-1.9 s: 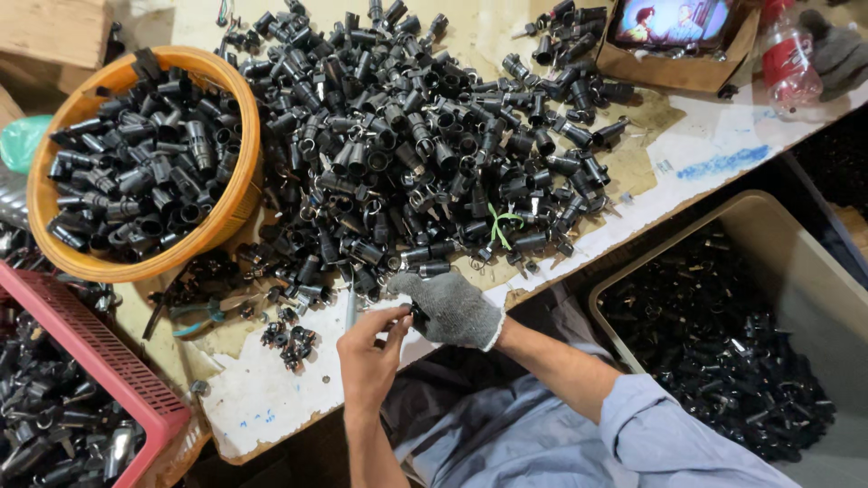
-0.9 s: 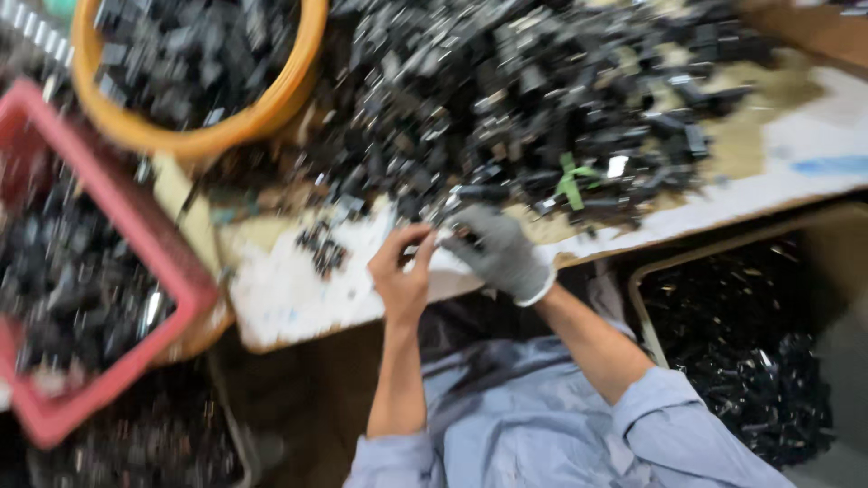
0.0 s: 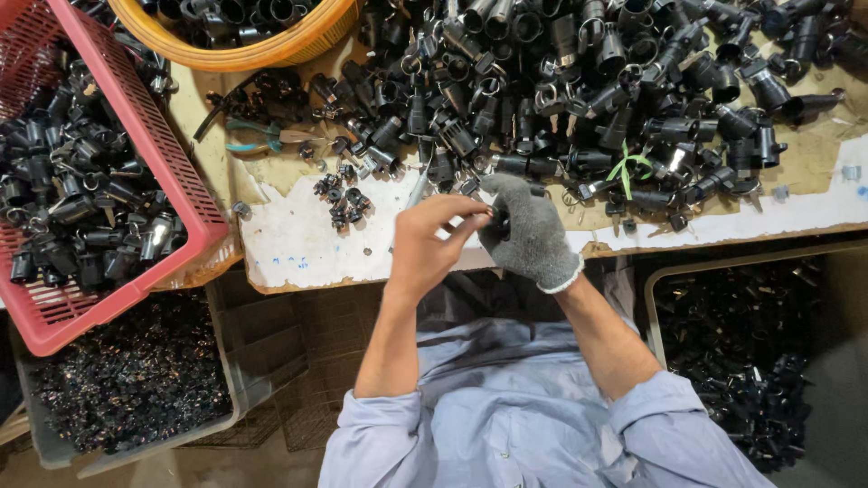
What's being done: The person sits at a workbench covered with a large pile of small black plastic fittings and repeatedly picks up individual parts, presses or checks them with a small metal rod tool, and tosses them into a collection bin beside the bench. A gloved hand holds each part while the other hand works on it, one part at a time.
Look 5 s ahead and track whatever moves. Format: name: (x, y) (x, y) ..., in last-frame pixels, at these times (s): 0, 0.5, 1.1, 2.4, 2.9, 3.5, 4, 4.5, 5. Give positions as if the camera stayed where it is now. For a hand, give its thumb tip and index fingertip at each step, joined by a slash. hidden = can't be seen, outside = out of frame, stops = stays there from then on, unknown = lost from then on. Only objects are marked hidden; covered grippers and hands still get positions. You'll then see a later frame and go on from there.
handful of small black switch inserts: (349, 206) (349, 206) (347, 204) (341, 208) (318, 244) (433, 249) (460, 229) stops
black cylindrical fitting: hidden hidden (531, 189) hidden (563, 188) (524, 205) (496, 219) stops
left hand: (485, 219)/(483, 208) (493, 220)/(494, 210) (369, 205)/(336, 190) (358, 191)/(343, 188) (291, 216)/(294, 211) (406, 216)/(427, 210) (494, 226)/(488, 209) (492, 218)/(487, 206) (494, 220)/(496, 206)
right hand: (482, 222)/(489, 181) (491, 225)/(479, 180) (511, 221)/(509, 215) (530, 211)/(539, 185) (543, 200)/(566, 175) (503, 189)/(518, 187) (482, 221)/(492, 190) (483, 218)/(494, 184) (483, 222)/(488, 177)

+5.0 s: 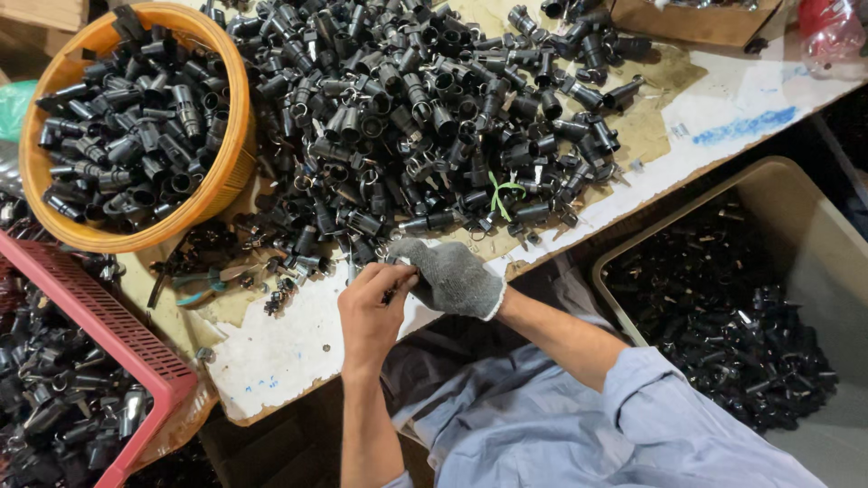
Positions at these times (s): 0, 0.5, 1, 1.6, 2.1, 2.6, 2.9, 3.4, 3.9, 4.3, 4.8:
handful of small black switch inserts: (389, 293) (388, 292) (391, 291) (392, 282) (366, 313) (387, 302) (388, 333) (414, 375) (407, 365) (383, 282) (369, 293)
black cylindrical fitting: (430, 222) (430, 222) (430, 222) (430, 222) (430, 222) (430, 222) (430, 222) (467, 247) (508, 274) (539, 259) (467, 258)
left hand: (413, 279)/(409, 267) (412, 275)/(408, 263) (413, 277)/(408, 266) (414, 273)/(410, 265) (338, 290)/(352, 272) (354, 280)/(374, 265) (357, 311)/(376, 298) (392, 351)/(398, 347) (389, 336)/(393, 341) (396, 263)/(386, 271) (378, 267)/(371, 276)
right hand: (410, 283)/(396, 245) (416, 281)/(394, 242) (413, 280)/(394, 242) (412, 280)/(395, 239) (456, 270)/(447, 267) (625, 264)/(636, 259) (492, 264)/(489, 259) (404, 239)/(401, 228) (470, 293)/(484, 262) (486, 254)/(506, 239) (396, 276)/(377, 255)

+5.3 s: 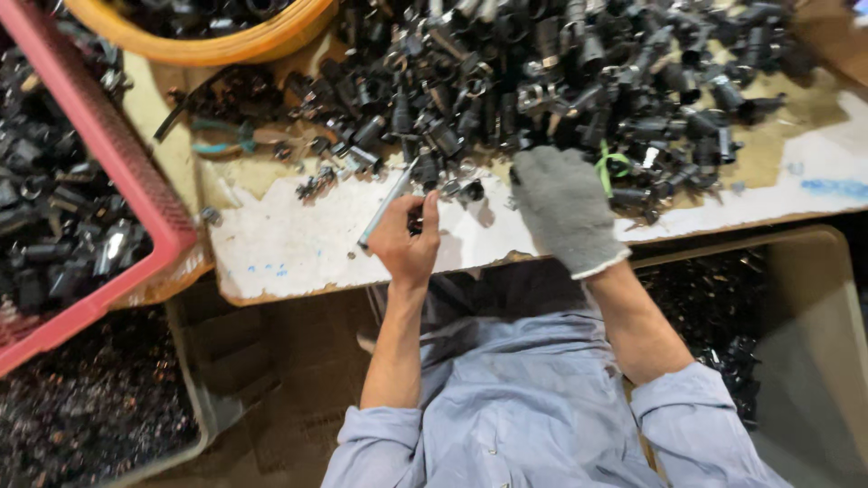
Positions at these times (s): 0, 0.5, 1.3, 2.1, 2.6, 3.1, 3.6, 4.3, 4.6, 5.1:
handful of small black switch inserts: (415, 221) (388, 225) (433, 264) (463, 243) (488, 366) (493, 325) (452, 346) (469, 339) (446, 331) (460, 314)
black cylindrical fitting: (552, 178) (579, 193) (496, 249) (496, 244) hidden hidden hidden hidden hidden hidden
black cylindrical fitting: hidden hidden hidden hidden hidden hidden (678, 162) (623, 212) (603, 230) (573, 257)
left hand: (433, 194)/(422, 203) (403, 196)/(397, 206) (469, 250)/(461, 246) (484, 235)/(482, 226) (481, 326)/(495, 326) (484, 288)/(503, 289) (450, 316)/(455, 315) (469, 313)/(469, 313) (447, 305)/(449, 304) (462, 292)/(462, 289)
right hand: (520, 188)/(521, 162) (575, 180)/(568, 168) (474, 247)/(491, 224) (490, 241)/(498, 196) (646, 289)/(649, 279) (591, 150)/(640, 115) (632, 145)/(652, 133) (592, 160)/(581, 161) (574, 197)/(587, 179) (555, 274)/(552, 254)

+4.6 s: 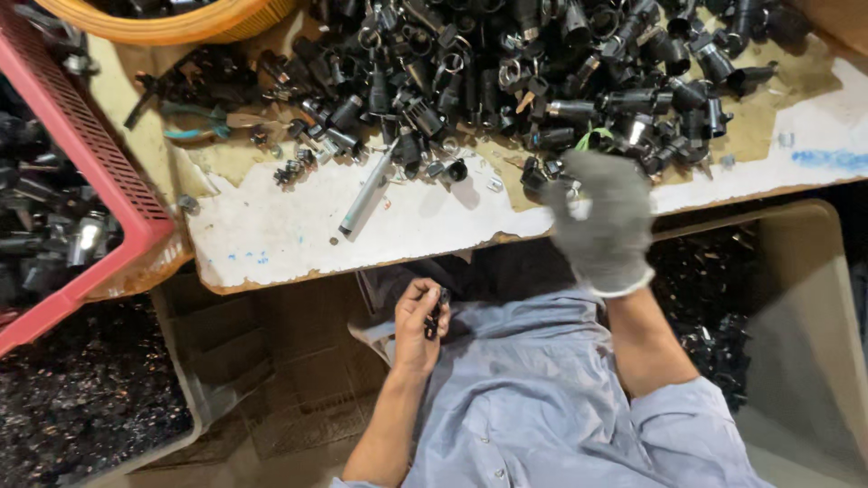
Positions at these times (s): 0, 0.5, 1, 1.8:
handful of small black switch inserts: (434, 316) (447, 298) (458, 300) (461, 309)
black cylindrical fitting: (587, 208) (557, 236) (491, 295) (490, 304)
left hand: (434, 290)/(437, 289) (449, 277)/(448, 274) (488, 295)/(484, 285) (491, 302)/(491, 292)
right hand: (557, 174)/(570, 156) (539, 255)/(536, 235) (485, 300)/(486, 270) (489, 305)/(484, 271)

